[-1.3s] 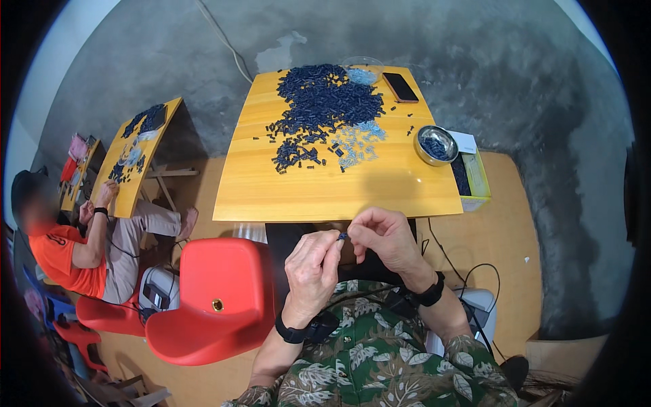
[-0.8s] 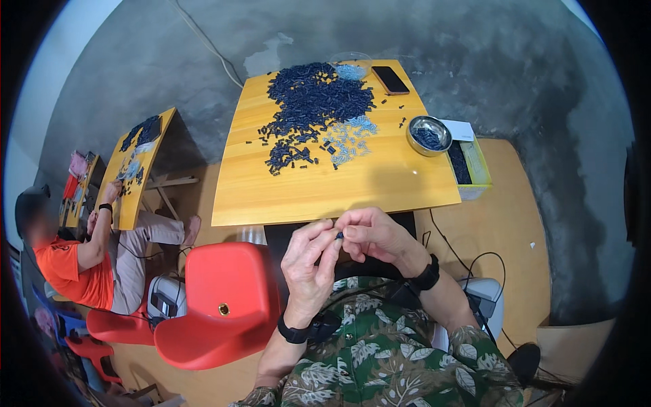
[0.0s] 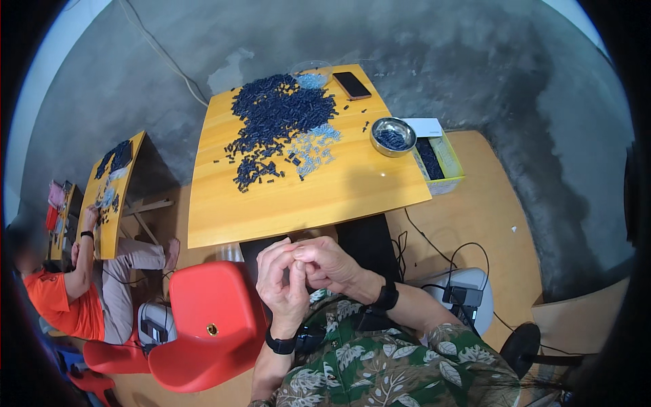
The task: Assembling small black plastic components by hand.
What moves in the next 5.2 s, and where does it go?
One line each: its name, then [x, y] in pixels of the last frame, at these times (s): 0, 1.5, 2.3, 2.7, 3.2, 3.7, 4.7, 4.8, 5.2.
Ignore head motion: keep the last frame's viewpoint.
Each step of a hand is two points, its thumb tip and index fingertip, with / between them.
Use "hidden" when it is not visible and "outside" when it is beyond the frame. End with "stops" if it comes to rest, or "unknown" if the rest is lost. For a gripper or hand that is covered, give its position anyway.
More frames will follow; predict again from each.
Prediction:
small dark plastic sleeve: hidden [284, 183] hidden hidden [279, 240] [281, 245] [296, 245] stops
left hand: [302, 257]/[297, 252] [286, 247]/[278, 235] [284, 245]/[281, 240] [283, 242]/[279, 235] [281, 243]/[278, 239] [280, 248]/[278, 244] [295, 250]/[293, 244] stops
right hand: [295, 250]/[299, 263] [285, 183]/[286, 181] [284, 238]/[285, 241] [283, 234]/[285, 236] [337, 171]/[338, 169] [331, 163]/[332, 164] [315, 234]/[307, 236] [308, 241]/[304, 241] [302, 240]/[301, 238]

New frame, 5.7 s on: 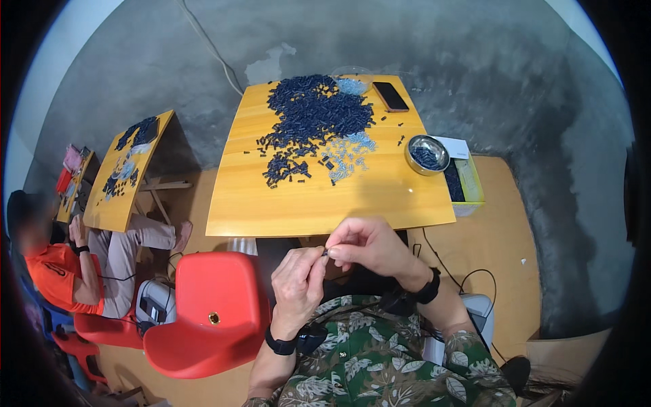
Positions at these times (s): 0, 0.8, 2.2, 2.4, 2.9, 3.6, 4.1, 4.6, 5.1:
small dark plastic sleeve: [324, 252] [324, 254] [304, 246] [304, 247] [324, 253] [319, 251] [322, 250] stops
tiny light blue insert: [327, 251] hidden [305, 245] [305, 246] [326, 251] [321, 250] hidden hidden hidden
small dark plastic plug: [333, 183] [333, 183] [333, 183] [333, 183] [339, 219] [332, 245] stops
left hand: [323, 257]/[321, 252] [325, 257]/[322, 251] [306, 251]/[302, 245] [305, 253]/[301, 246] [324, 257]/[322, 248] [319, 255]/[318, 247] stops
right hand: [333, 251]/[333, 250] [329, 247]/[330, 255] [341, 189]/[345, 189] [335, 186]/[343, 183] [345, 217]/[345, 219] [342, 244]/[336, 237] [337, 250]/[331, 243] stops

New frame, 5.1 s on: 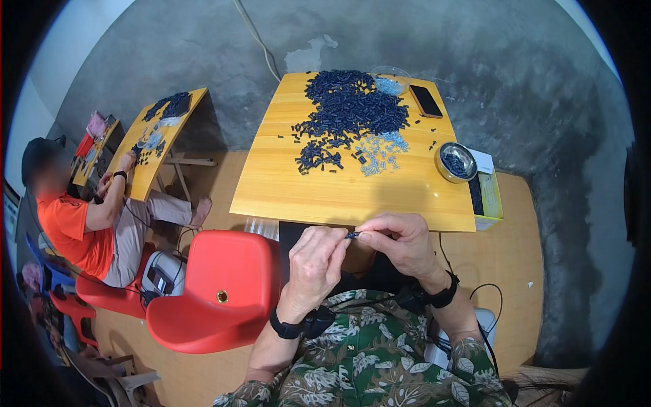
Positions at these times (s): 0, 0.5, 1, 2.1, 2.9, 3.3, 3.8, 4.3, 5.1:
small dark plastic sleeve: [349, 235] [350, 236] [348, 238] [353, 248] hidden hidden hidden hidden hidden
left hand: [344, 240]/[344, 233] [344, 241]/[343, 235] [344, 243]/[344, 236] [354, 252]/[354, 243] [332, 242]/[327, 217] [324, 234]/[320, 217] [271, 216]/[243, 187] [241, 214]/[182, 206] [316, 227]/[308, 213]
right hand: [364, 238]/[359, 231] [365, 235]/[358, 231] [360, 238]/[353, 236] [357, 243]/[351, 255] [384, 203]/[377, 203] [457, 161]/[460, 150] [351, 178]/[347, 173] [383, 163]/[380, 158] [363, 165]/[366, 167]

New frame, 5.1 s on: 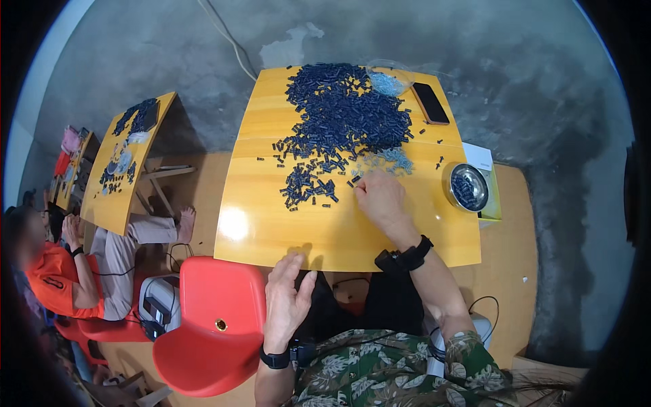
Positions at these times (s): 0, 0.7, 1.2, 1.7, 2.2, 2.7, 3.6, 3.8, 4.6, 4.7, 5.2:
small dark plastic sleeve: [356, 179] hidden hidden [335, 287] [322, 291] [322, 295] [327, 296] [336, 298] [345, 302] [344, 301] [341, 296]
left hand: [312, 274]/[300, 257] [330, 273]/[329, 260] [340, 283]/[338, 277] [335, 290]/[336, 288] [321, 295]/[322, 289] [321, 299]/[318, 293] [330, 301]/[328, 290] [334, 303]/[331, 293] [342, 305]/[342, 298] [341, 305]/[342, 297] [335, 300]/[336, 291]
right hand: [360, 188]/[362, 188] [335, 262]/[335, 263] [343, 279]/[344, 277] [399, 206]/[399, 203] [383, 228]/[381, 228] [338, 297]/[331, 289] [355, 298]/[350, 290] [355, 307]/[347, 299] [354, 302]/[352, 297] [351, 303]/[351, 299] [352, 292]/[344, 289]

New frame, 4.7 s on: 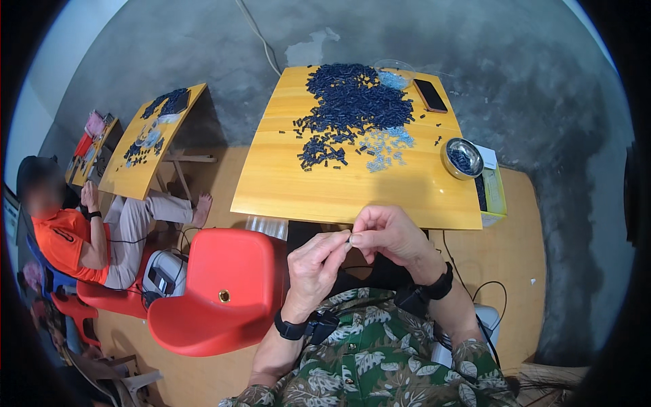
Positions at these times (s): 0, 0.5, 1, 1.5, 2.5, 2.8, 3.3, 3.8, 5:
small dark plastic sleeve: [349, 238] [346, 235] [346, 223] [332, 202] [334, 230] [346, 238] stops
tiny light blue insert: hidden hidden hidden [353, 185] [364, 207] [367, 229] [360, 238] [354, 238] [354, 238]
left hand: [346, 244]/[346, 232] [340, 240]/[341, 229] [343, 229]/[344, 222] [328, 205]/[329, 200] [331, 234]/[330, 224] [342, 243]/[343, 232] stops
right hand: [355, 235]/[355, 235] [356, 227]/[349, 228] [356, 222]/[347, 220] [367, 198]/[364, 194] [365, 209]/[364, 210] [372, 230]/[366, 223] [367, 239]/[368, 231] [360, 241]/[363, 236] [361, 239]/[363, 238]

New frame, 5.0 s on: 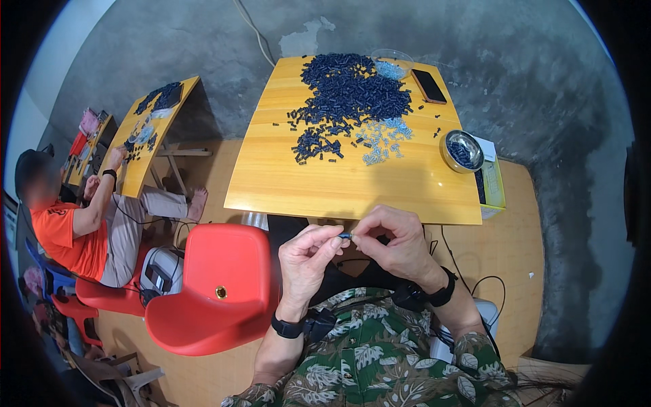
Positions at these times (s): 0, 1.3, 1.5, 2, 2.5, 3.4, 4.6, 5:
small dark plastic sleeve: [344, 236] [345, 237] [344, 236] [342, 236] [346, 237] [350, 235] [337, 243] [339, 250]
left hand: [339, 240]/[340, 228] [339, 240]/[341, 230] [338, 240]/[340, 230] [336, 241]/[339, 229] [339, 241]/[342, 230] [346, 244]/[345, 233] [335, 248]/[337, 240] [338, 254]/[341, 247]
right hand: [358, 237]/[360, 236] [359, 237]/[359, 235] [356, 239]/[358, 235] [357, 239]/[358, 233] [357, 238]/[361, 235] [357, 236]/[362, 234] [377, 223]/[377, 223] [357, 250]/[356, 246]

